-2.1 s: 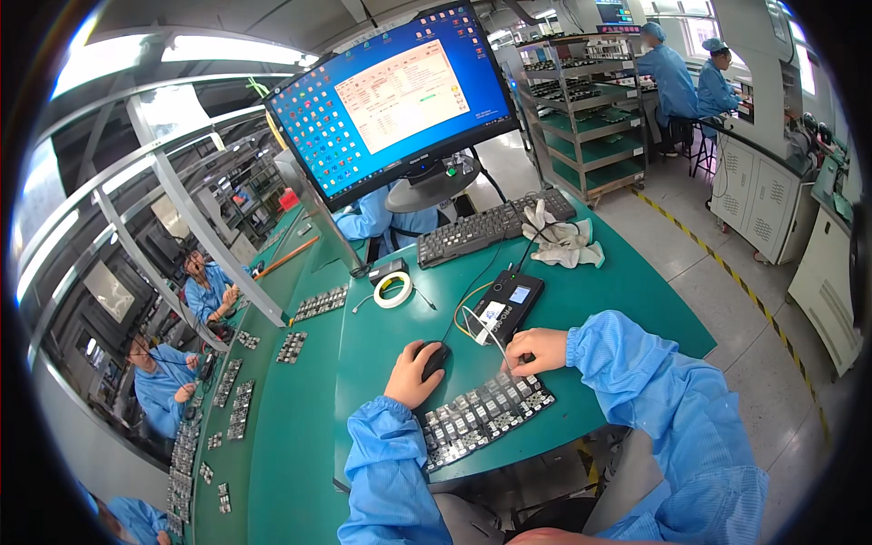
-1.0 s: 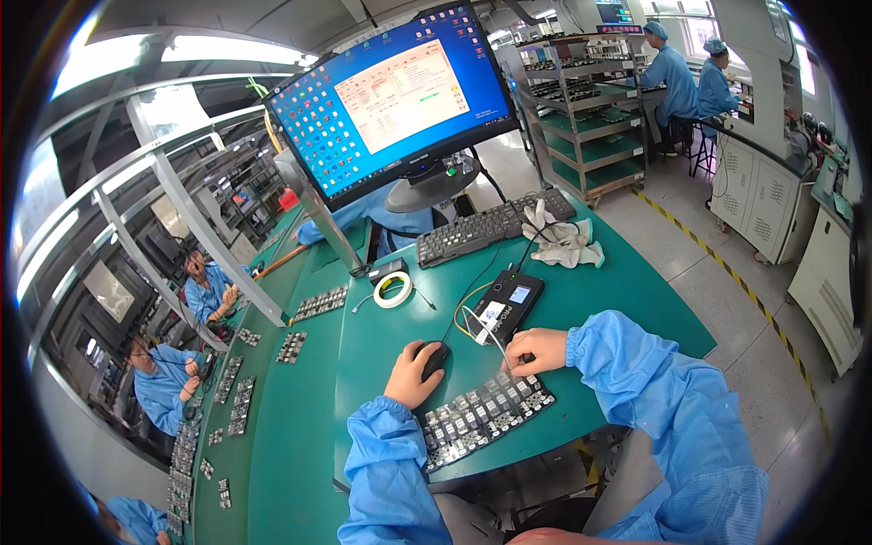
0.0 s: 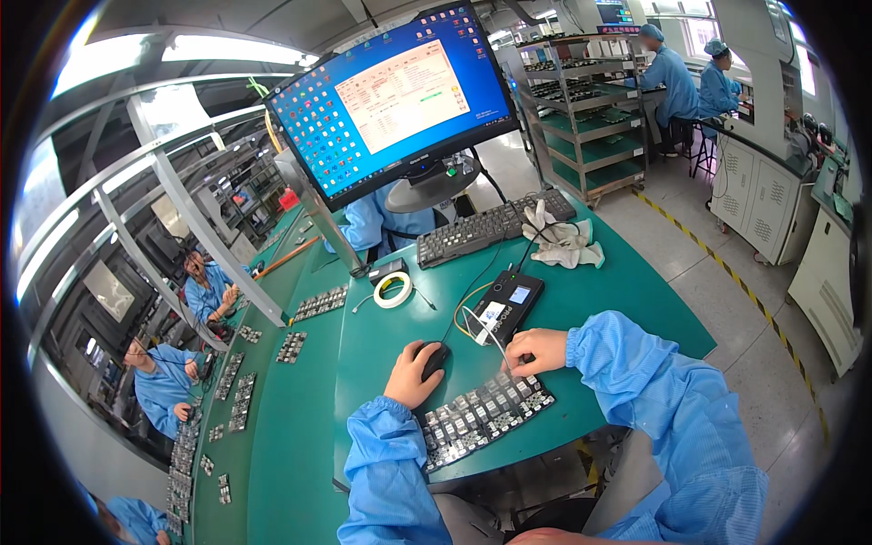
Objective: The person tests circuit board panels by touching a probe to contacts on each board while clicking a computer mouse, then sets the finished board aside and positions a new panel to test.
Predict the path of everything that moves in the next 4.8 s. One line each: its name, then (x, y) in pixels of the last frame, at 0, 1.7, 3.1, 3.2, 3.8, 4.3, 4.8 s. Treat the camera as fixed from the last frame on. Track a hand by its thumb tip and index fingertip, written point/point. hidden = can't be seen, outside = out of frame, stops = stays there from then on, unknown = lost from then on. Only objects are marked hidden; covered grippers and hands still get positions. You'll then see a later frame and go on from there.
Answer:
test probe with white cable: (505, 357) (504, 357) (509, 359) (509, 360) (473, 378) stops
right hand: (515, 376)/(519, 371) (514, 376)/(519, 370) (514, 376)/(519, 370) (514, 375)/(519, 369) (477, 390)/(483, 381) (485, 390)/(492, 383) (486, 391)/(493, 384)

